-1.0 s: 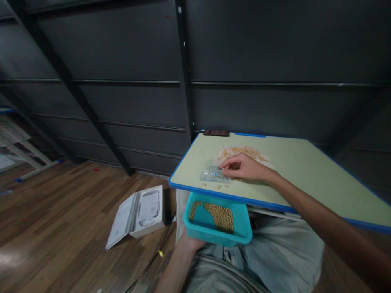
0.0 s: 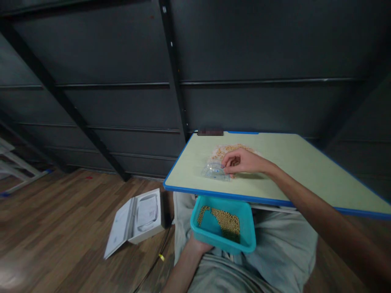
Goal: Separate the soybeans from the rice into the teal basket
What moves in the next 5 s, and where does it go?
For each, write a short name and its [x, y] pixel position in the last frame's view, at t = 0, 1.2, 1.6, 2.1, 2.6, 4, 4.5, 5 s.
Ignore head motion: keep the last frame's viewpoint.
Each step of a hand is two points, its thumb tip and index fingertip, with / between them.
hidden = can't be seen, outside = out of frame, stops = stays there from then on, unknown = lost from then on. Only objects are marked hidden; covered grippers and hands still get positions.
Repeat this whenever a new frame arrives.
clear plastic protractor: [216, 170] [221, 163] [222, 168] [225, 174] [228, 182] [245, 157] [247, 162] [250, 155]
left hand: [210, 210]/[219, 216] [213, 213]/[219, 219] [212, 211]/[218, 220] [213, 213]/[218, 222] [214, 215]/[218, 229] [213, 217]/[217, 226] [212, 212]/[222, 220] [214, 212]/[218, 228]
right hand: [223, 175]/[223, 172] [232, 165]/[230, 163] [232, 170]/[231, 167] [233, 176]/[233, 172] [239, 184]/[238, 179] [255, 156]/[254, 157] [258, 160]/[255, 161] [259, 162]/[259, 162]

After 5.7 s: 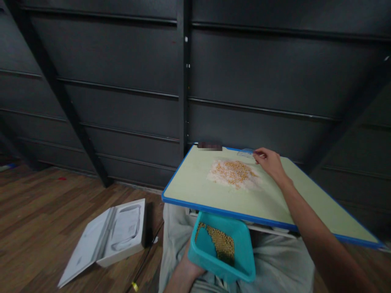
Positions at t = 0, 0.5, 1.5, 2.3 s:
clear plastic protractor: [246, 153] [236, 157] [235, 168] [219, 160]
left hand: [210, 231]/[213, 240] [214, 238]/[214, 247] [210, 234]/[209, 250] [209, 231]/[213, 240]
right hand: [255, 155]/[253, 154] [243, 159]/[240, 160] [244, 170]/[241, 175] [227, 162]/[225, 164]

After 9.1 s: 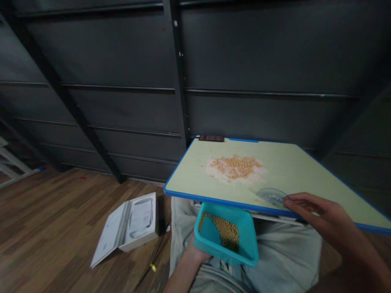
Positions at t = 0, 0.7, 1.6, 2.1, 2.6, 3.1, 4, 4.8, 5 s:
clear plastic protractor: [273, 197] [230, 193] [238, 172] [232, 176] [228, 177] [224, 180] [221, 186] [222, 193] [222, 190]
left hand: [212, 218]/[222, 235] [213, 218]/[221, 236] [212, 223]/[215, 235] [212, 224]/[212, 237] [212, 225]/[210, 235] [214, 221]/[217, 237] [211, 220]/[215, 230] unknown
right hand: [284, 203]/[284, 201] [240, 192]/[238, 196] [246, 176]/[244, 176] [242, 178]/[238, 177] [238, 179]/[234, 178] [235, 181]/[230, 180] [232, 188]/[228, 187] [231, 193]/[228, 194] [233, 190]/[230, 191]

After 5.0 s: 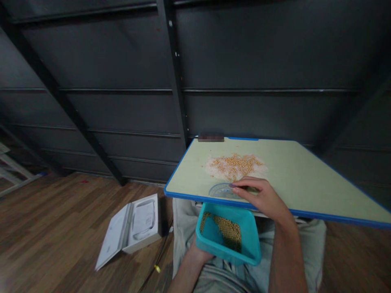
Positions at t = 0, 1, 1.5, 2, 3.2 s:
clear plastic protractor: [222, 190] [239, 196] [231, 190] [239, 171] [234, 180]
right hand: [233, 190]/[230, 190] [250, 197]/[248, 198] [241, 191]/[239, 189] [249, 177]/[246, 176] [245, 183]/[243, 183]

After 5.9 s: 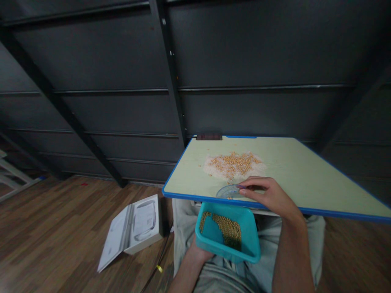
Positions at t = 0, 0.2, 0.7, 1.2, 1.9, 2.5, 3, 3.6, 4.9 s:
clear plastic protractor: [229, 191] [230, 191] [231, 183] [233, 176] [231, 181] [230, 184] [230, 189] [235, 172] [231, 179]
right hand: [239, 191]/[238, 190] [239, 192]/[238, 191] [241, 185]/[239, 184] [244, 180]/[241, 178] [241, 183]/[239, 182] [240, 186]/[238, 184] [239, 190]/[239, 190] [245, 176]/[243, 174] [241, 181]/[239, 181]

